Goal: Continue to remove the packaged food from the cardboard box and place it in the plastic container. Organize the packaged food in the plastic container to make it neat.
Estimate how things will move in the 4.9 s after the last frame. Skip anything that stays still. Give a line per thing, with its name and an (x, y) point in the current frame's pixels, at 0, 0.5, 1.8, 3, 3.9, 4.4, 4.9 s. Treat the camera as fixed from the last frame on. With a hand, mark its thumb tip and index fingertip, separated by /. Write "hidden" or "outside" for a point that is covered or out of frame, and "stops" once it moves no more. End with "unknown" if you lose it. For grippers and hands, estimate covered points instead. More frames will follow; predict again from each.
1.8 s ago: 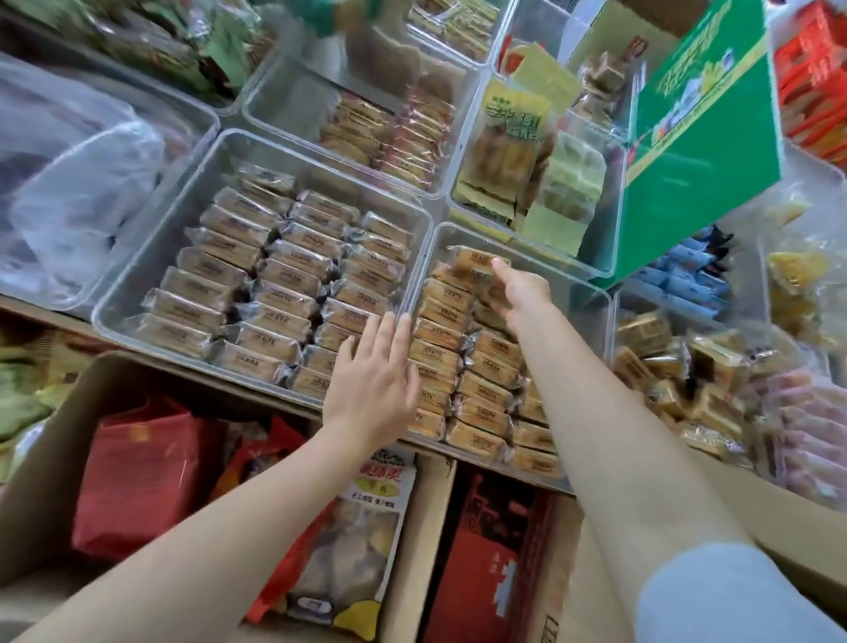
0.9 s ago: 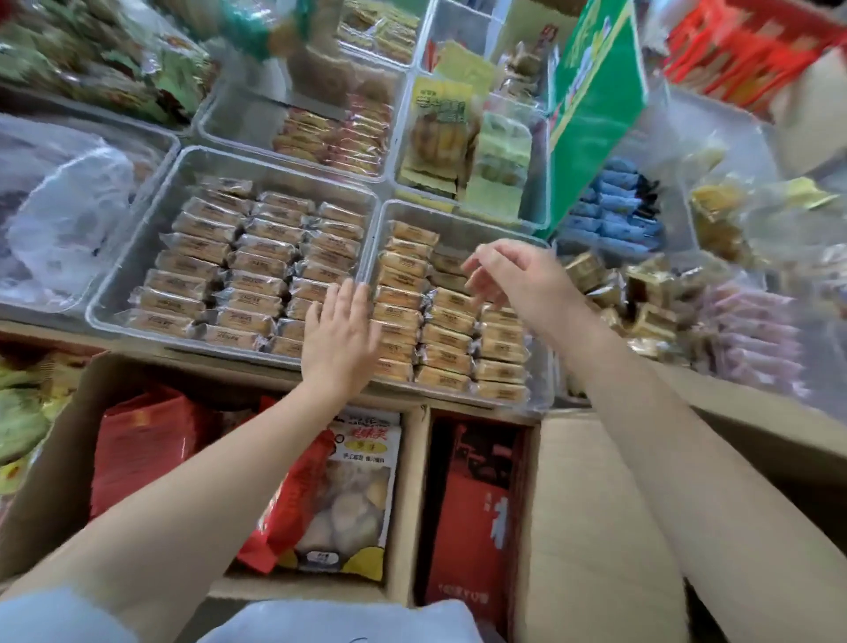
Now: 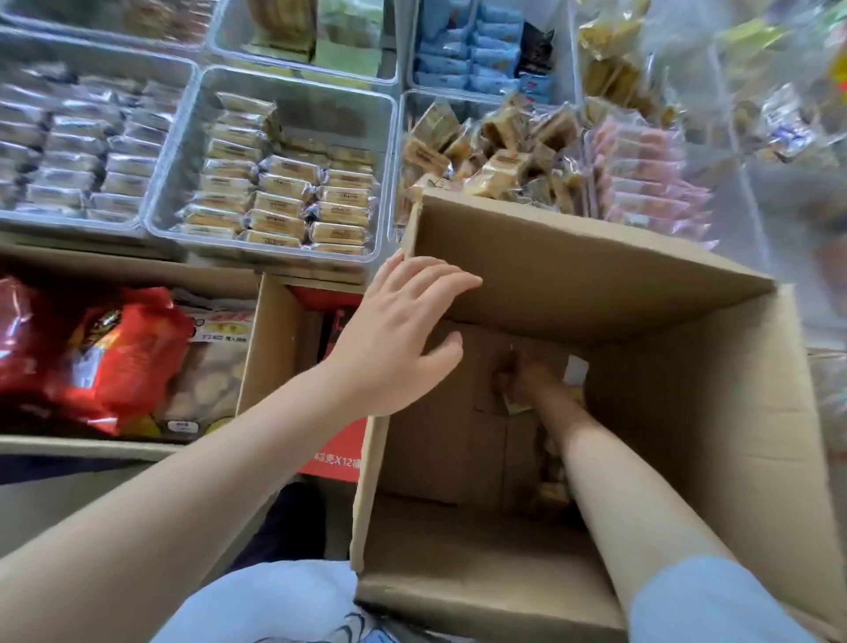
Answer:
wrapped golden cake: (513, 388) (502, 311) (289, 159) (295, 153) stops
wrapped golden cake: hidden hidden hidden hidden hidden (521, 325) (335, 193)
left hand: (461, 324)/(478, 278) (488, 334)/(483, 258) (211, 232)/(199, 189) (351, 243)/(350, 208) (499, 340)/(494, 333) (511, 346)/(507, 278) (330, 193)/(331, 152)
right hand: (497, 380)/(512, 359) (519, 284)/(487, 293) (290, 152)/(293, 148) (469, 218)/(482, 267) (553, 403)/(546, 375) (538, 294)/(513, 309) (359, 175)/(362, 164)

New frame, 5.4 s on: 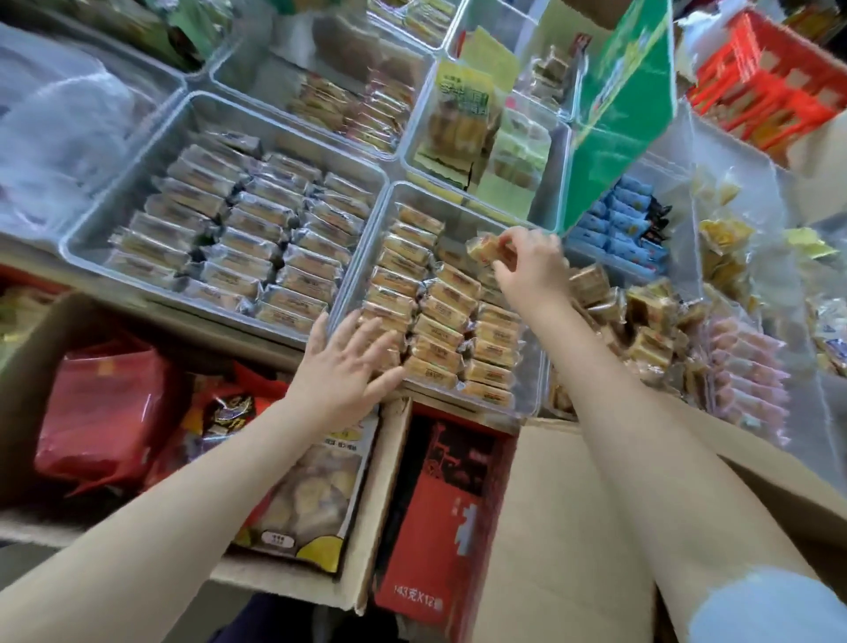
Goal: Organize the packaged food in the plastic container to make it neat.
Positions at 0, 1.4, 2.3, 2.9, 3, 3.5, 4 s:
wrapped golden cake: (488, 248) (460, 263) stops
wrapped golden cake: (581, 574) (581, 574) (632, 552) (575, 315) (533, 289) (449, 247) (459, 245)
left hand: (402, 367)/(396, 326) (716, 596)/(657, 473) (678, 586)/(654, 482) (424, 327)/(411, 291) (413, 326)/(405, 286) (415, 327)/(405, 283) (414, 331)/(402, 291)
right hand: (497, 260)/(502, 243) (731, 537)/(723, 594) (641, 533)/(600, 525) (577, 282)/(561, 294) (525, 259)/(521, 270) (440, 239)/(453, 240) (442, 268)/(463, 235)

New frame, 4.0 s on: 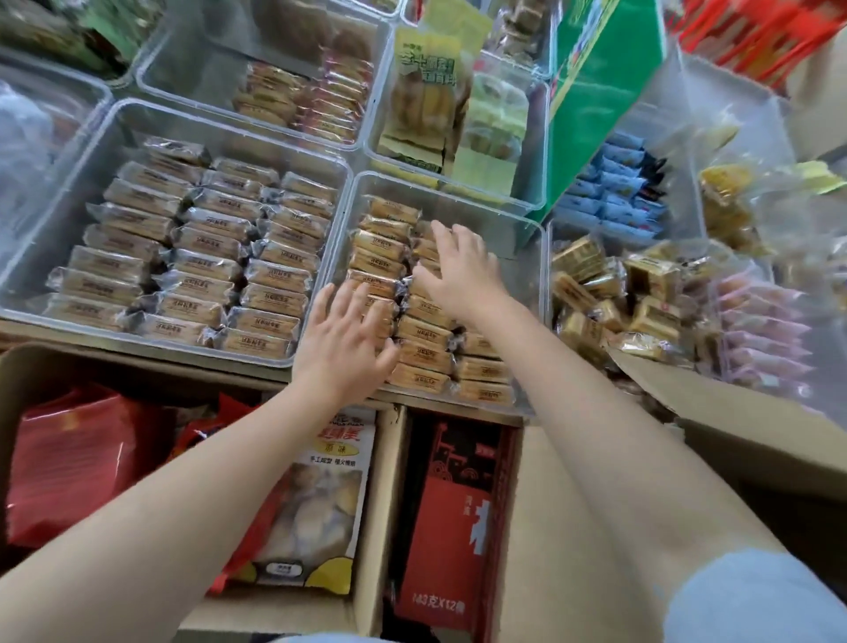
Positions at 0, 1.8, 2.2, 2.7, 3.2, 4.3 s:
wrapped golden cake: hidden hidden (748, 564) (677, 473) (527, 253) (453, 219)
left hand: (394, 337)/(379, 294) (744, 610)/(718, 577) (769, 602)/(771, 545) (687, 469)/(701, 410) (415, 294)/(413, 265) (451, 267)/(445, 233)
right hand: (417, 263)/(437, 223) (657, 562)/(650, 547) (775, 575)/(744, 526) (704, 490)/(710, 458) (542, 273)/(544, 253) (466, 229)/(466, 214)

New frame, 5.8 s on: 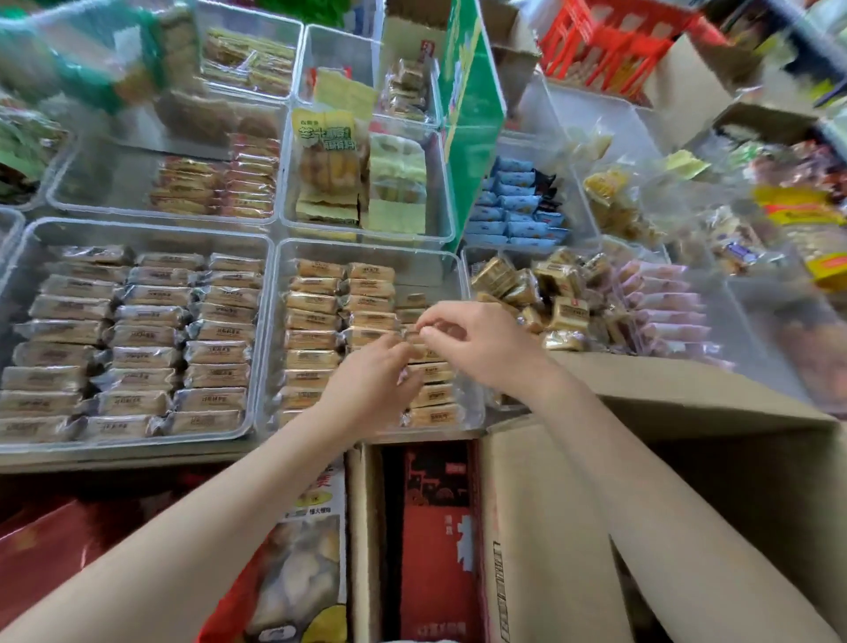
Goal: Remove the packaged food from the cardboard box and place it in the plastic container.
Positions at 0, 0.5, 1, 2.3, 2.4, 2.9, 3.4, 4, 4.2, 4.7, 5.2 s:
wrapped golden cake: (630, 607) (630, 607) (632, 608) (437, 287) (426, 296) (420, 327) (430, 322) stops
wrapped golden cake: (655, 528) (655, 528) (655, 528) (655, 528) (655, 528) (655, 528) (655, 528) (654, 527) (637, 530) (690, 507) (504, 409)
left hand: (423, 370)/(423, 349) (697, 569)/(689, 543) (646, 549)/(632, 519) (401, 478)/(390, 410) (402, 478)/(388, 410) (396, 479)/(386, 407) (666, 517)/(657, 476) (657, 545)/(653, 526) (653, 541)/(654, 525) (738, 557)/(711, 500) (502, 387)/(492, 363)
right hand: (426, 330)/(418, 332) (664, 517)/(653, 511) (648, 604)/(636, 588) (453, 302)/(443, 284) (453, 305)/(428, 283) (416, 348)/(412, 313) (692, 492)/(685, 521) (650, 514)/(649, 493) (637, 515)/(630, 504) (708, 493)/(652, 485) (521, 417)/(501, 382)

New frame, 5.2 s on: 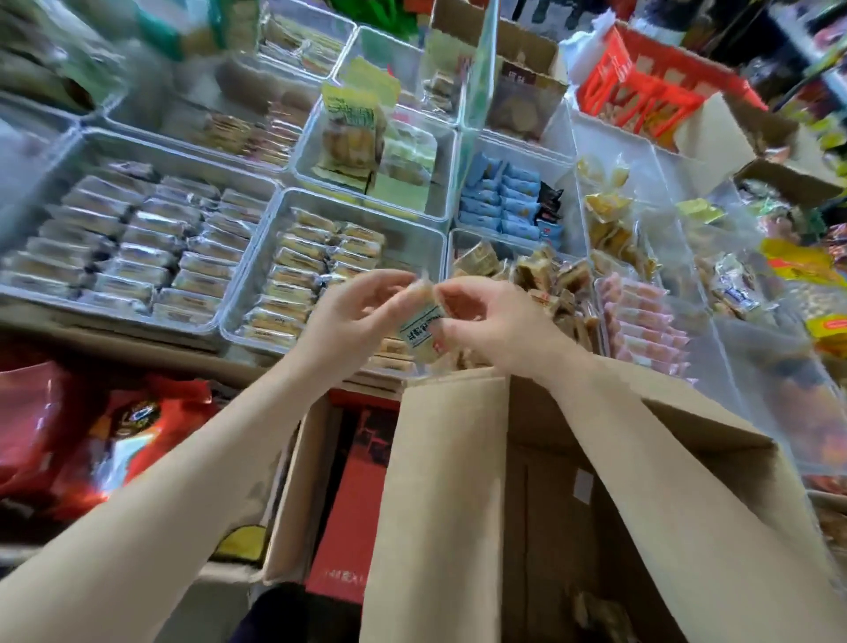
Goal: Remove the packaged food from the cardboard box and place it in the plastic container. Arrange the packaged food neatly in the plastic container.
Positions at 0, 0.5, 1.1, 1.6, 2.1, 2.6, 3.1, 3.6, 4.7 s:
wrapped golden cake: (421, 325) (392, 257) (408, 260) stops
wrapped golden cake: hidden hidden hidden outside (605, 625) (591, 589) (612, 392) (394, 230) hidden
left hand: (415, 294)/(417, 282) (340, 329)/(326, 295) (339, 331)/(325, 300) (599, 555)/(578, 535) (587, 515)/(563, 502) (584, 519)/(566, 495) (518, 370)/(500, 328) (359, 321)/(342, 278) (346, 319)/(340, 286)
right hand: (430, 328)/(422, 299) (411, 259)/(398, 249) (401, 272)/(388, 274) (591, 524)/(581, 521) (599, 634)/(599, 620) (566, 571)/(555, 553) (540, 368)/(540, 328) (428, 261)/(423, 237) (443, 282)/(435, 294)

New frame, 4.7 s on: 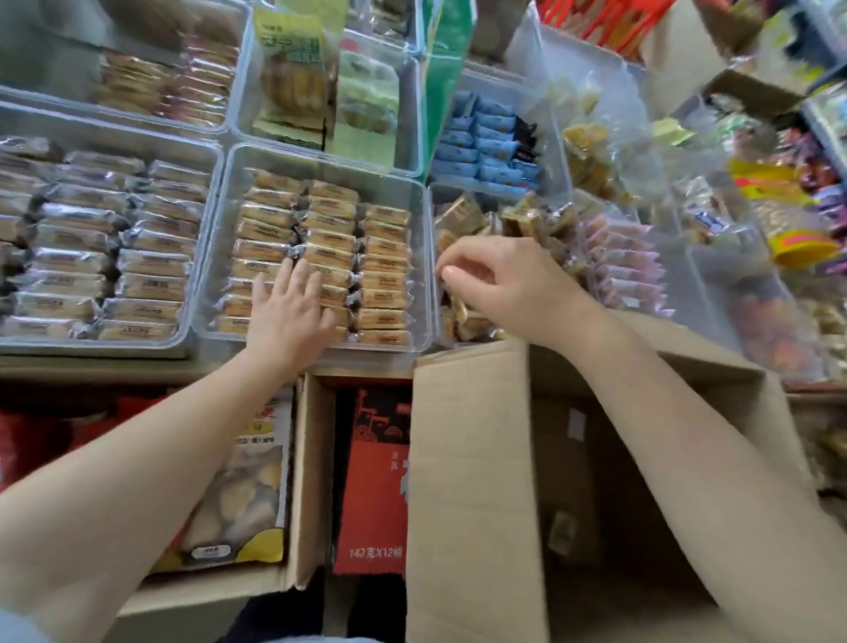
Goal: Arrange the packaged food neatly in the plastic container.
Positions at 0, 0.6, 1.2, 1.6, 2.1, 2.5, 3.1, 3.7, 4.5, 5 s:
wrapped golden cake: (562, 533) (562, 533) (532, 525) (599, 443) (414, 385) (275, 319) (423, 164) (396, 177) (382, 199) (382, 201)
left hand: (331, 305)/(316, 267) (604, 535)/(591, 484) (602, 519)/(575, 475) (629, 521)/(607, 435) (403, 373)/(394, 373) (272, 269)/(262, 297) (368, 227)/(374, 197) (387, 243)/(379, 218) (344, 228)/(328, 188) (341, 233)/(339, 202)
right hand: (449, 266)/(441, 279) (596, 496)/(574, 471) (552, 525)/(523, 492) (610, 461)/(563, 420) (510, 388)/(499, 368) (288, 270)/(270, 286) (419, 158)/(435, 156) (407, 191)/(410, 171) (365, 218)/(383, 196) (356, 227)/(371, 205)

